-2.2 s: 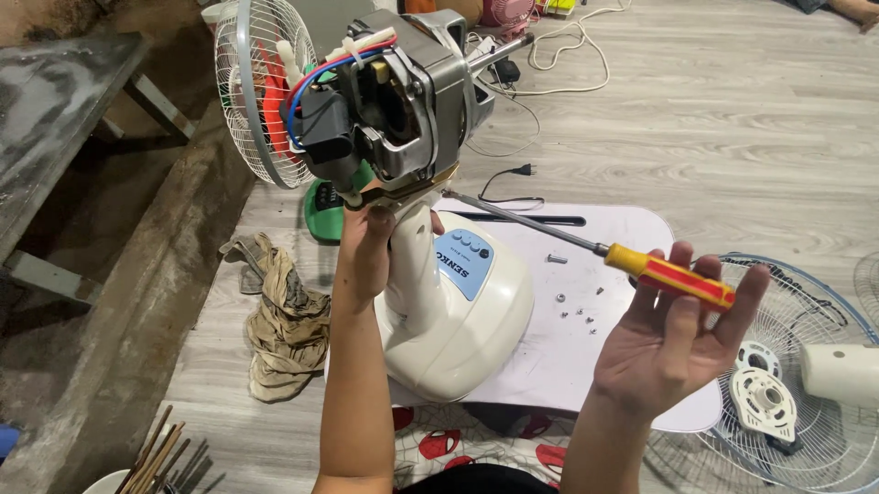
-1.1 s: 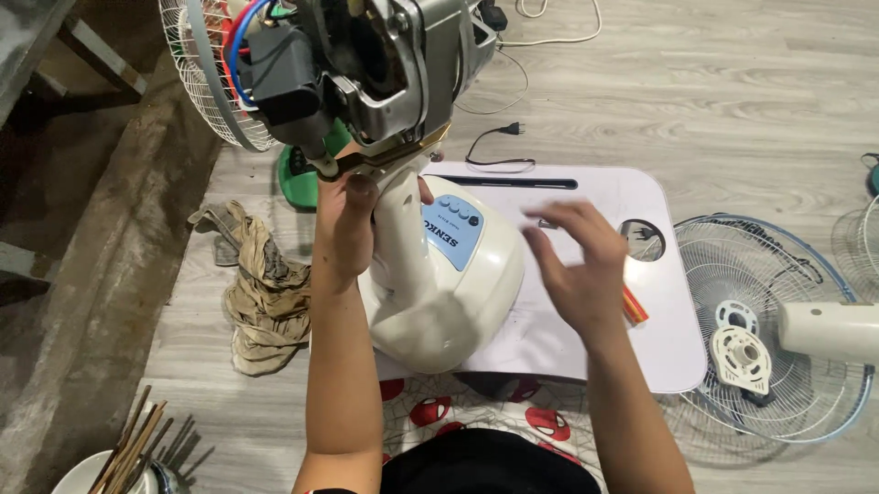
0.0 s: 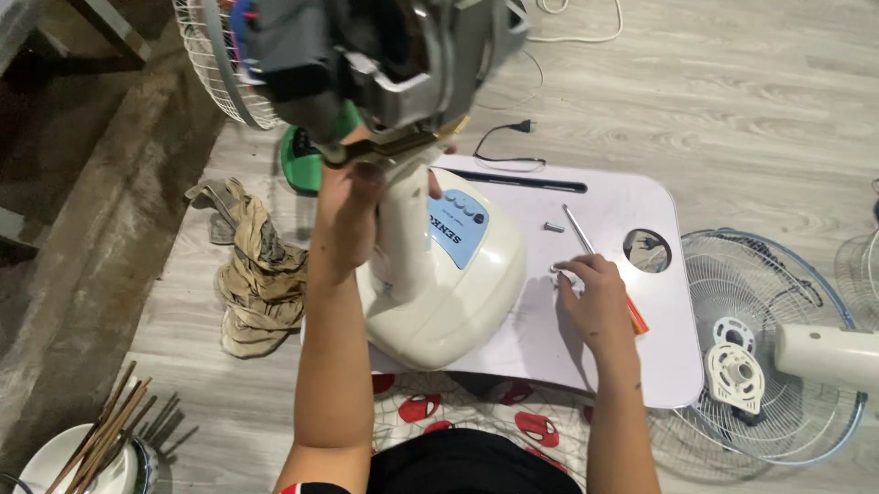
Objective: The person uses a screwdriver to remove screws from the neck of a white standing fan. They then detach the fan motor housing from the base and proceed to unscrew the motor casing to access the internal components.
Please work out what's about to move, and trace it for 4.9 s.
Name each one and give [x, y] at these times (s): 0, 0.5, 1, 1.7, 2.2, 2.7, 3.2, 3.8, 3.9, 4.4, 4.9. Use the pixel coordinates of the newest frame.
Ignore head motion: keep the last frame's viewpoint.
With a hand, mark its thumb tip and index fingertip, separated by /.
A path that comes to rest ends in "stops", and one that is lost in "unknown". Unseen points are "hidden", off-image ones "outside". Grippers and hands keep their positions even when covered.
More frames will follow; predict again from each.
white Senko fan with exposed motor: [405, 226] [435, 214] [442, 220] [426, 219] [406, 212] [404, 214] [403, 212] [397, 216] stops
left hand: [391, 160]/[433, 119] [377, 166]/[439, 109] [435, 147]/[433, 129] [397, 136]/[404, 115] [374, 140]/[372, 115] [403, 145]/[404, 127] [402, 147]/[391, 162] [397, 147]/[395, 154] [402, 145]/[400, 151] [404, 155]/[401, 161] [399, 147]/[396, 155]
right hand: [562, 278]/[557, 267] [654, 312]/[668, 289] [646, 313]/[657, 290] [644, 313]/[654, 292] [651, 276]/[680, 233] outside outside [476, 130]/outside [406, 197]/[439, 118] [387, 150]/[405, 62] [371, 164]/[389, 36]

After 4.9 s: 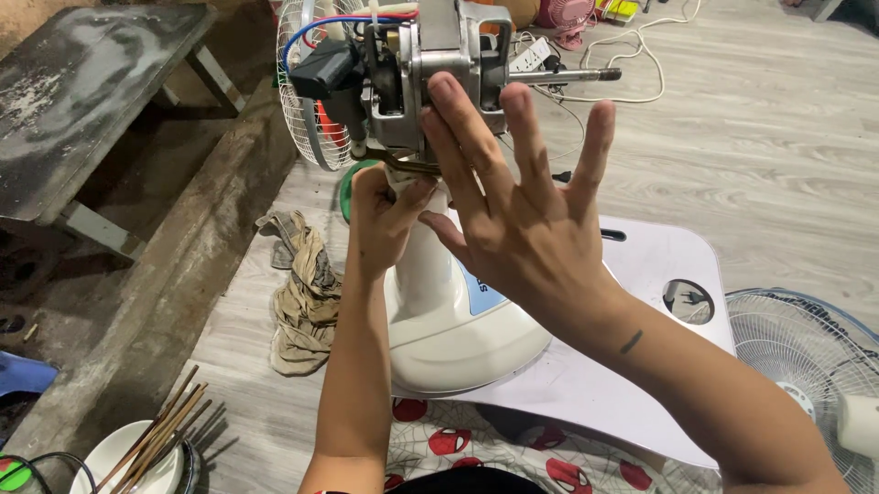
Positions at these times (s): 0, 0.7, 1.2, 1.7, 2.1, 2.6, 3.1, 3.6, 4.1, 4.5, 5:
white Senko fan with exposed motor: [424, 250] [425, 249] [425, 249] [425, 255] [426, 257] [433, 258] [434, 251] [438, 223] [440, 231] [441, 235] [448, 234]
left hand: [430, 187]/[427, 193] [431, 185]/[429, 188] [430, 184]/[430, 182] [431, 186]/[427, 194] [428, 189]/[434, 185] [414, 191]/[413, 195] [418, 181]/[412, 203] [401, 165]/[288, 67] [418, 143]/[346, 49] [417, 147]/[345, 47] [429, 143]/[328, 27]
right hand: [405, 200]/[428, 101] [429, 192]/[431, 108] [435, 186]/[427, 101] [403, 211]/[417, 114] [402, 219]/[422, 116] [398, 222]/[410, 127] [589, 347]/[600, 370] [673, 355]/[673, 393] [667, 360]/[666, 384] [667, 366]/[671, 390] [663, 366]/[664, 391]

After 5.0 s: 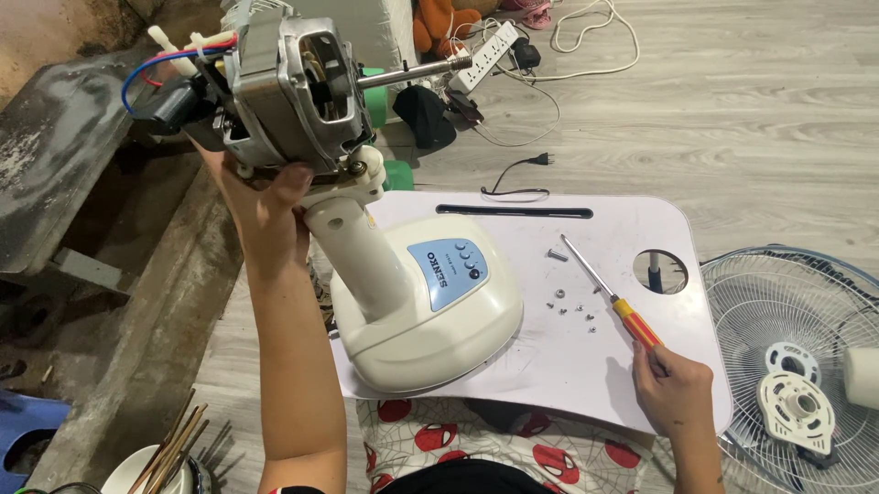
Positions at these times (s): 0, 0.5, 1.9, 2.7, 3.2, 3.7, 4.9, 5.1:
white Senko fan with exposed motor: [352, 250] [367, 255] [355, 247] [353, 249] [355, 247] [355, 247] [424, 206] [422, 214]
left hand: [306, 168]/[191, 77] [359, 205]/[333, 175] [346, 200]/[347, 173] [346, 199]/[344, 176] [349, 200]/[347, 177] [393, 225]/[333, 193] [430, 200]/[436, 129] [430, 207]/[438, 138]
right hand: [640, 350]/[643, 375] [642, 348]/[650, 373] [432, 106]/[478, 124] [446, 85]/[432, 78] [458, 106]/[476, 95] [628, 313]/[633, 281] [637, 320]/[645, 298] [637, 321]/[645, 300]

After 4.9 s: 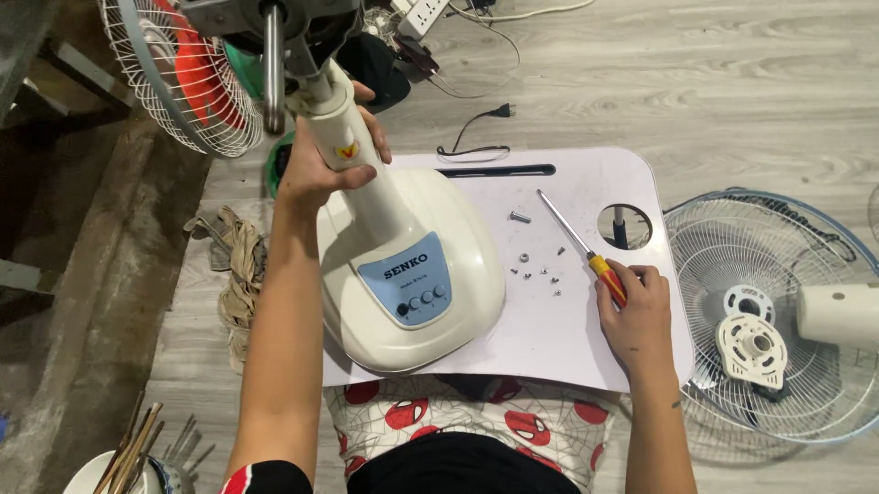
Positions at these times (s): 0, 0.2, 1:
left hand: [371, 178]/[370, 92] [370, 188]/[372, 104] [317, 135]/[317, 110]

